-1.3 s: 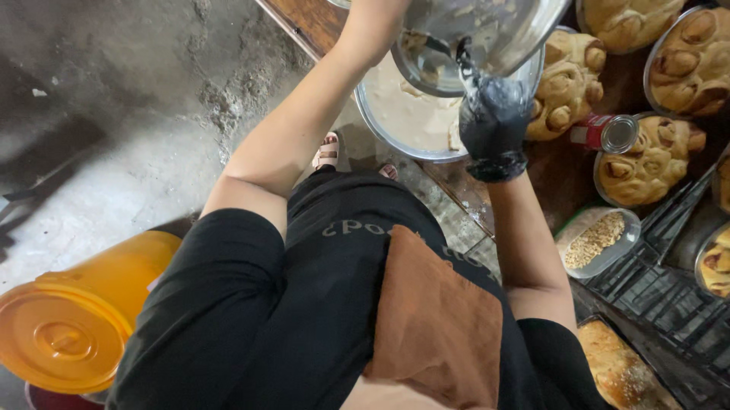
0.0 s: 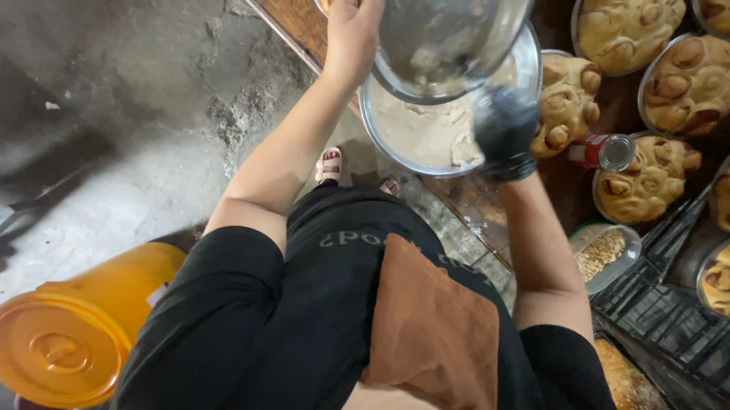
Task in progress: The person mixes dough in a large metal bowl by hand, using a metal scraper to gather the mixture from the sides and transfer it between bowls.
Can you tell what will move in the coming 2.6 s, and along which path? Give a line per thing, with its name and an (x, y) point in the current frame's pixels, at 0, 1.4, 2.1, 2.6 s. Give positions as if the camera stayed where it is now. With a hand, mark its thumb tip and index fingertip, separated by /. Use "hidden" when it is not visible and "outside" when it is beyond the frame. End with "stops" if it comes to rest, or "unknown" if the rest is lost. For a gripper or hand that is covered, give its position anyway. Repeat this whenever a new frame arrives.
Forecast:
metal spoon: (459, 71) (502, 30) (447, 78) (427, 82)
left hand: outside/(379, 15) (419, 3)/(409, 14) outside/(411, 16) (421, 7)/(417, 3)
right hand: (495, 80)/(491, 87) (525, 56)/(522, 53) (463, 109)/(458, 94) (445, 111)/(429, 102)

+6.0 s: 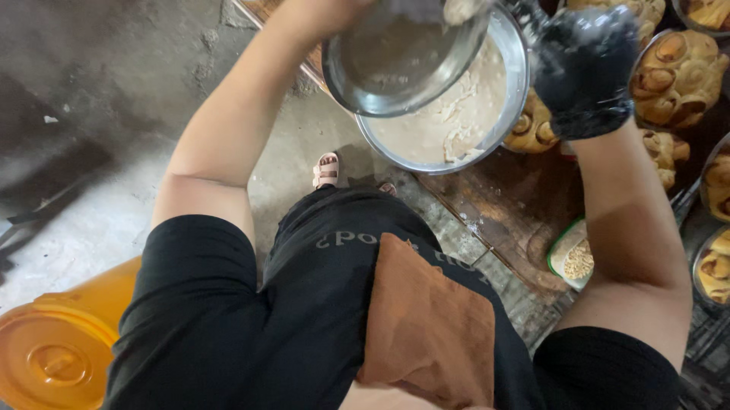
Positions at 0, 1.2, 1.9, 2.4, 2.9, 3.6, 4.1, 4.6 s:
small shallow metal bowl: hidden hidden hidden (411, 41) (397, 39) (428, 34) (455, 47) (461, 66)
metal spoon: (502, 9) (489, 21) (463, 94) (485, 94) (492, 84) (582, 120) (545, 141) (505, 151)
right hand: (548, 40)/(554, 54) (512, 54)/(511, 48) (481, 127)/(476, 112) (503, 123)/(501, 114) (503, 124)/(502, 116) (552, 143)/(552, 135) (548, 167)/(556, 149) (506, 164)/(527, 149)

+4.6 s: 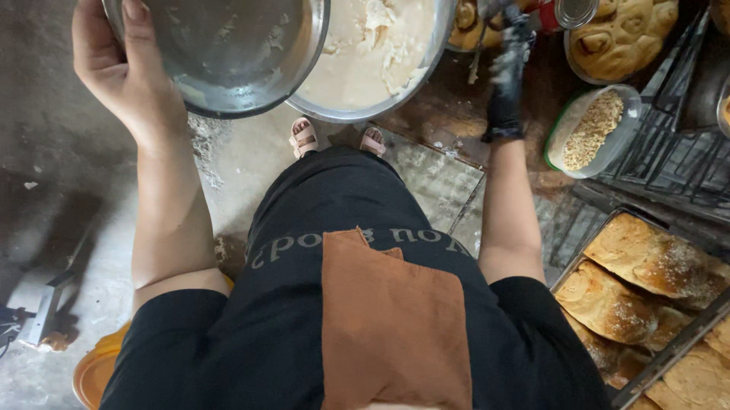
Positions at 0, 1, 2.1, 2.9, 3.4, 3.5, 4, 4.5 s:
small shallow metal bowl: (222, 40) (107, 32) (184, 137) outside outside outside hidden hidden
large metal mixing bowl: (363, 34) (363, 34) (363, 34) (363, 34) (363, 34) (363, 34) (363, 34) outside
metal spoon: (481, 40) (479, 10) stops
left hand: (133, 4)/outside (68, 35)/(54, 6) (173, 141)/(168, 124) (126, 340)/(122, 334) (84, 343)/(80, 345) (88, 333)/(82, 335) (126, 197)/(112, 184) outside
right hand: (483, 59)/(505, 28) (412, 22)/(405, 7) (358, 0)/outside (336, 41)/(327, 13) (328, 18)/outside (328, 3)/outside outside (326, 1)/outside

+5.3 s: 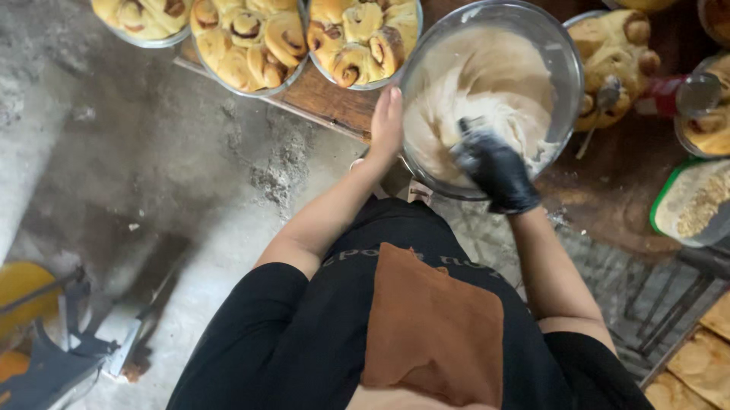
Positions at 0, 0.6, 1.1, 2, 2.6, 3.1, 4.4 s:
large metal mixing bowl: (488, 98) (510, 85) (527, 56) (533, 68) (528, 51) (523, 104) (522, 80)
left hand: (397, 95)/(399, 84) (412, 76)/(409, 69) (428, 84)/(415, 68) (442, 47)/(435, 37) (428, 47)/(422, 34) (428, 93)/(424, 84) (423, 109)/(416, 98)
right hand: (464, 149)/(466, 137) (468, 32)/(465, 28) (500, 102)/(501, 55) (536, 50)/(533, 37) (462, 84)/(478, 69) (526, 74)/(535, 49) (480, 84)/(478, 68)

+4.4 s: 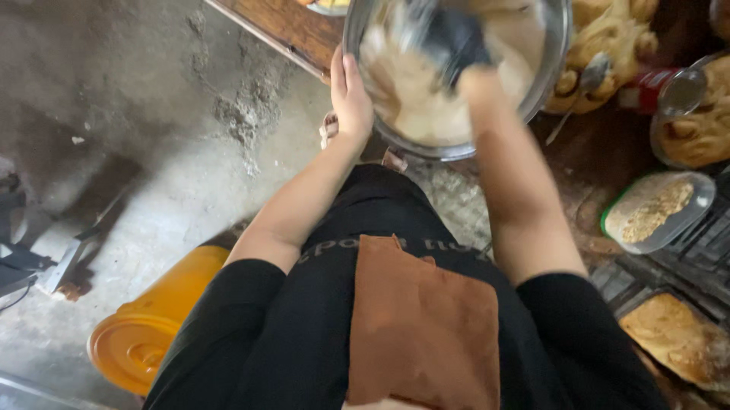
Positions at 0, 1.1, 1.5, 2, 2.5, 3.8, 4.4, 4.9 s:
large metal mixing bowl: (456, 55) (452, 35) (444, 12) (441, 22) (460, 34) (458, 36) (454, 29) (451, 36)
left hand: (349, 61)/(347, 44) (356, 19)/(355, 2) (334, 17)/outside (336, 62)/(335, 36) (361, 14)/outside (362, 16)/outside (346, 31)/(345, 14) (351, 14)/outside
right hand: (418, 44)/(421, 21) (441, 12)/outside (375, 65)/(385, 5) (461, 30)/outside outside outside (421, 69)/(413, 56) outside

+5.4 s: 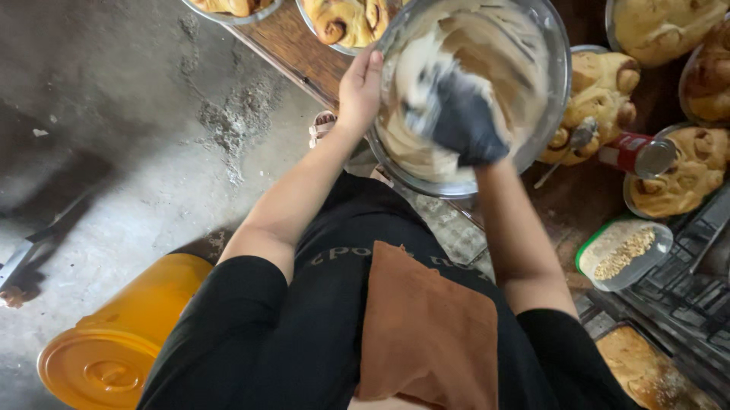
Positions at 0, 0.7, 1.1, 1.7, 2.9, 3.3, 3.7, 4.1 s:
large metal mixing bowl: (468, 93) (468, 112) (472, 109) (468, 109) (466, 116) (470, 116) (459, 98) (457, 111)
left hand: (379, 56)/(377, 43) (375, 111)/(374, 95) (389, 71)/(389, 60) (375, 93)/(374, 72) (378, 119)/(372, 96) (386, 86)/(385, 66) (389, 32)/(390, 22) (370, 102)/(367, 81)
right hand: (418, 112)/(440, 69) (489, 46)/(485, 36) (466, 84)/(469, 54) (514, 84)/(515, 70) (503, 92)/(510, 70) (480, 42)/(488, 25) (441, 159)/(430, 120) (518, 83)/(517, 67)

